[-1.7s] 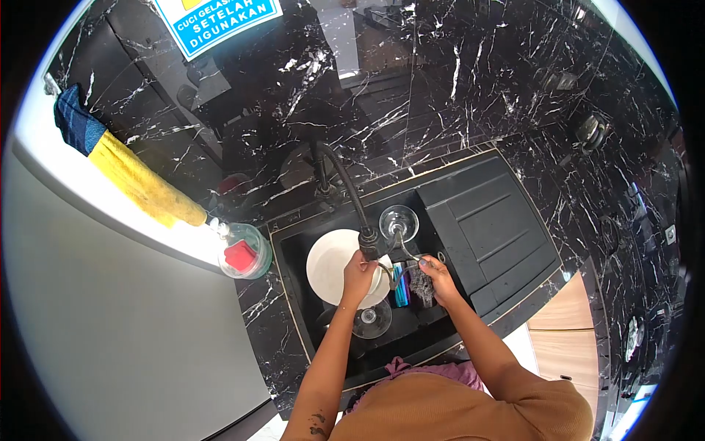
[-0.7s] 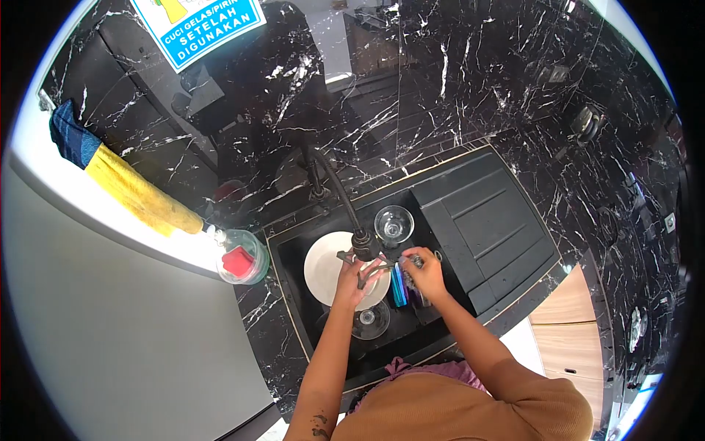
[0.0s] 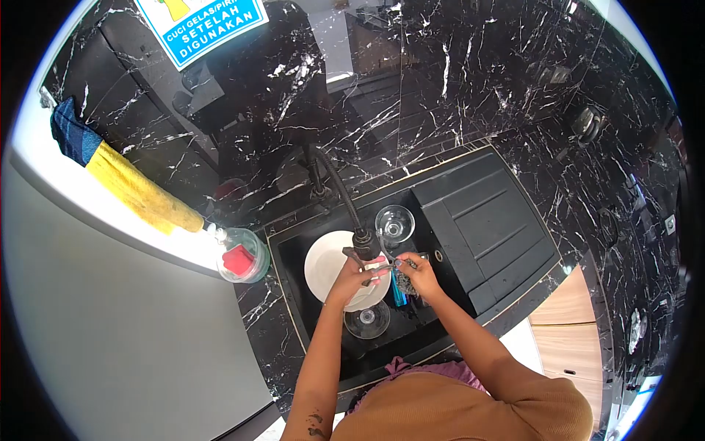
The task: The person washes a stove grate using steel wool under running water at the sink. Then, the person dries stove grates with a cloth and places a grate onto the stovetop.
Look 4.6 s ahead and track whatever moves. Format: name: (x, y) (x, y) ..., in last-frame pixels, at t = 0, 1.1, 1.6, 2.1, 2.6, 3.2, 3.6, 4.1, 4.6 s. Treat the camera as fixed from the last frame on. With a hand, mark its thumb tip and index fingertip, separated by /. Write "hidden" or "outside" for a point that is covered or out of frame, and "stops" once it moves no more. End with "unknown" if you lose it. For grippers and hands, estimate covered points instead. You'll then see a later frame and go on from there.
star-shaped metal stove grate: (371, 260) (361, 246) (358, 251) (365, 268) (360, 273) (364, 262) (369, 265) (371, 266) (371, 274)
steel wool scrubber: (405, 280) (390, 267) (392, 272) (400, 290) (397, 295) (389, 266) (398, 272) (398, 264) (394, 262)
left hand: (376, 270)/(376, 255) (345, 251)/(354, 248) (347, 260)/(348, 250) (349, 261)/(341, 254) (342, 266)/(336, 263) (366, 266)/(366, 258) (369, 267)/(372, 260) (367, 249)/(373, 247) (346, 243)/(383, 254)
right hand: (397, 263)/(396, 261) (384, 248)/(382, 247) (384, 254)/(382, 255) (391, 270)/(389, 272) (385, 277)/(384, 277) (383, 246)/(382, 246) (388, 256)/(384, 252) (387, 246)/(383, 243) (379, 247)/(376, 245)

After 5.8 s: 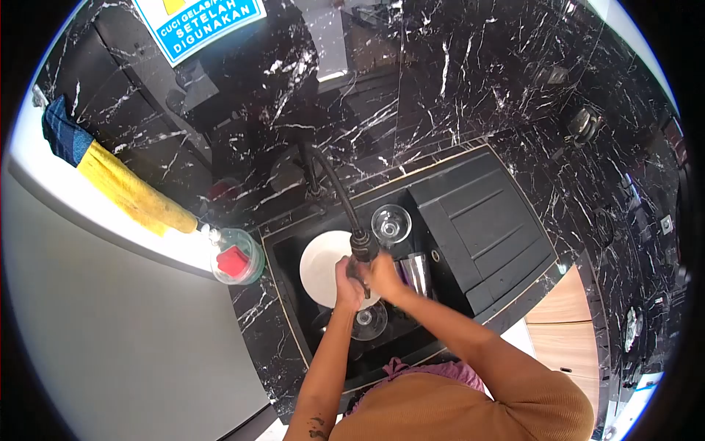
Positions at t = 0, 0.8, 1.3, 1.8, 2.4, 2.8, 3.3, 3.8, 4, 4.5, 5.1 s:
star-shaped metal stove grate: (359, 276) (364, 280) (355, 272) (361, 274) (363, 273) (365, 276) (368, 273) (351, 272) (357, 268) (357, 247) (350, 249)
steel wool scrubber: (366, 269) (362, 270) (359, 271) (384, 247) (385, 249) (377, 258) (369, 268) (361, 277) (394, 245) (424, 227) (238, 236)
left hand: (346, 258)/(360, 258) (353, 258)/(362, 257) (346, 259)/(367, 255) (343, 259)/(364, 255) (341, 251)/(368, 254) (347, 259)/(366, 255) (351, 255)/(369, 250) (337, 254)/(362, 250) (329, 255)/(354, 250) (375, 246)/(376, 241) (361, 251)/(360, 243)
right hand: (363, 265)/(360, 253) (370, 255)/(367, 241) (363, 268)/(365, 254) (380, 252)/(381, 239) (377, 261)/(376, 242) (370, 259)/(368, 248) (363, 253)/(365, 237) (366, 266)/(367, 256) (391, 241)/(395, 233) (402, 228)/(403, 205) (231, 249)/(223, 225)

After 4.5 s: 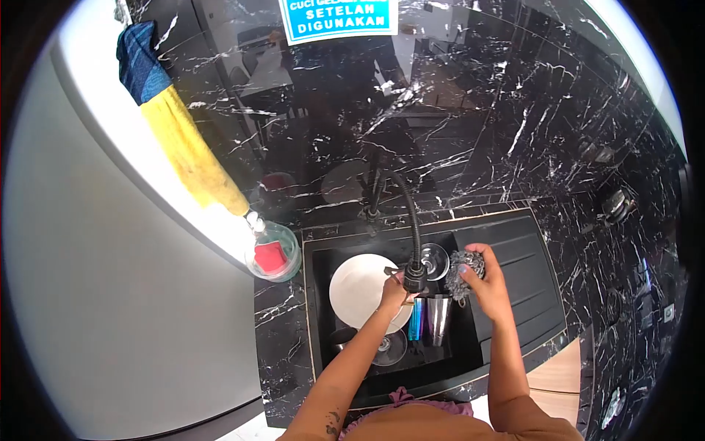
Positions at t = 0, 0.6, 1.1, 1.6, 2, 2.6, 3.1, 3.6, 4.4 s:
star-shaped metal stove grate: (399, 276) (391, 276) (391, 282) (387, 276) (399, 276) (408, 287) (454, 318) (458, 354) (476, 362)
steel wool scrubber: (464, 272) (278, 232) (335, 320) (335, 320) (335, 320) (335, 320) (335, 320) (340, 306) hidden
left hand: (416, 279)/(418, 275) (402, 280)/(401, 273) (377, 269)/(395, 276) (386, 282)/(387, 278) (392, 278)/(397, 270) (377, 253)/(372, 244) (363, 267)/(360, 256) (328, 299)/(327, 299) (474, 362)/(484, 343)
right hand: (460, 270)/(465, 249) (280, 245)/(279, 219) (415, 298)/(417, 287) (402, 280)/(399, 273) (412, 281)/(411, 267) (424, 288)/(423, 280) (459, 321)/(458, 313) (471, 358)/(469, 352) (485, 366)/(485, 351)

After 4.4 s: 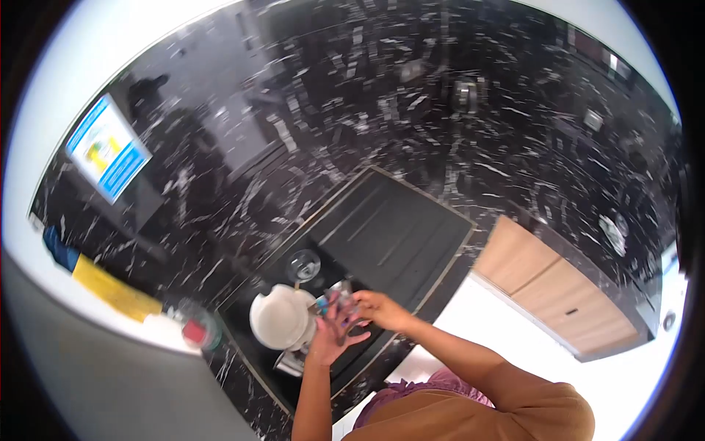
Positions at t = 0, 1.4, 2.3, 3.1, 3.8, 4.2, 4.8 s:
star-shaped metal stove grate: (340, 314) (573, 177) (630, 214) hidden hidden hidden hidden
checkered dish cloth: hidden (611, 226) (643, 234) (636, 235) (622, 288) (626, 330) (623, 349)
left hand: (321, 315)/(339, 297) (564, 154)/(574, 174) (628, 193)/(630, 213) (638, 224)/(635, 226) (629, 276)/(626, 277) (631, 316)/(633, 310) (633, 332)/(629, 342)
right hand: (356, 312)/(348, 302) (612, 230)/(614, 228) (646, 229)/(639, 230) (634, 226)/(637, 221) unknown

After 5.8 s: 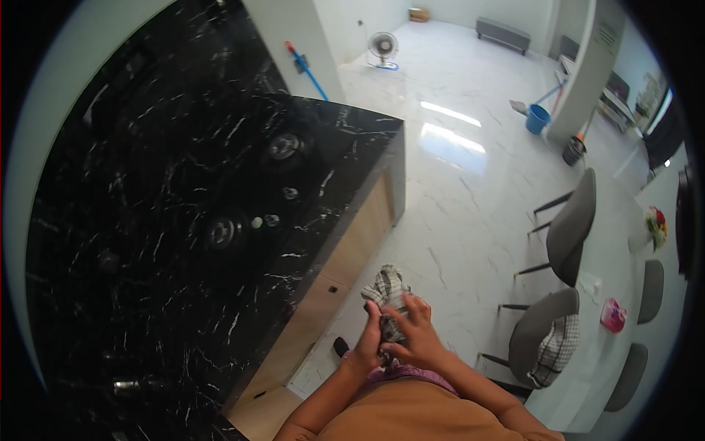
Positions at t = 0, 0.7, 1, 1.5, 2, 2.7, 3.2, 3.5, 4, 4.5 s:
star-shaped metal stove grate: hidden hidden hidden hidden hidden (193, 223) (194, 213) (203, 206) (219, 216) (214, 217)
checkered dish cloth: (389, 300) (223, 283) (202, 261) (210, 230) (215, 223) (229, 229) (222, 213) (249, 225) (211, 238) (192, 231)
left hand: (363, 301)/(401, 300) (196, 290)/(225, 277) (181, 271)/(212, 251) (196, 250)/(215, 224) (193, 230)/(217, 219) (170, 230)/(189, 215) (169, 218)/(196, 202) (251, 237)/(246, 233) (206, 234)/(213, 239) (175, 231)/(188, 229)
right hand: (398, 337)/(409, 304) (225, 305)/(211, 286) (195, 267)/(188, 256) (214, 234)/(202, 225) (217, 214)/(212, 205) (225, 219)/(224, 220) (212, 200)/(211, 210) (222, 194)/(220, 202) (232, 205)/(233, 211) (228, 206)/(227, 212)

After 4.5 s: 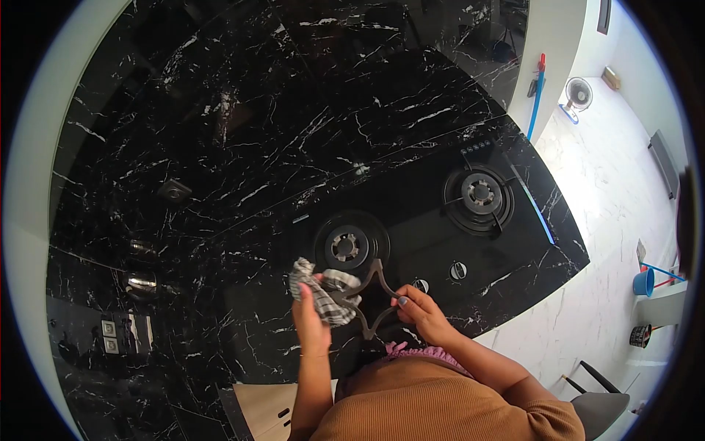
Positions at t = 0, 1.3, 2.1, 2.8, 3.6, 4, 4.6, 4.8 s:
star-shaped metal stove grate: (371, 299) (400, 273) (388, 296) (480, 190) stops
checkered dish cloth: (326, 294) (318, 291) (377, 328) (364, 316) (367, 310) (370, 311) stops
left hand: (300, 285)/(319, 276) (311, 289)/(319, 288) (384, 330)/(377, 328) (370, 320)/(353, 325) (374, 316)/(349, 325) (376, 316)/(352, 324) (383, 315)/(368, 315) (381, 317)/(367, 315)
right hand: (401, 299)/(394, 306) (432, 280)/(425, 287) (407, 328)/(393, 280) (481, 211)/(492, 183) (481, 210)/(484, 180) (481, 209)/(488, 177) (484, 213)/(495, 203) (483, 213)/(494, 203)

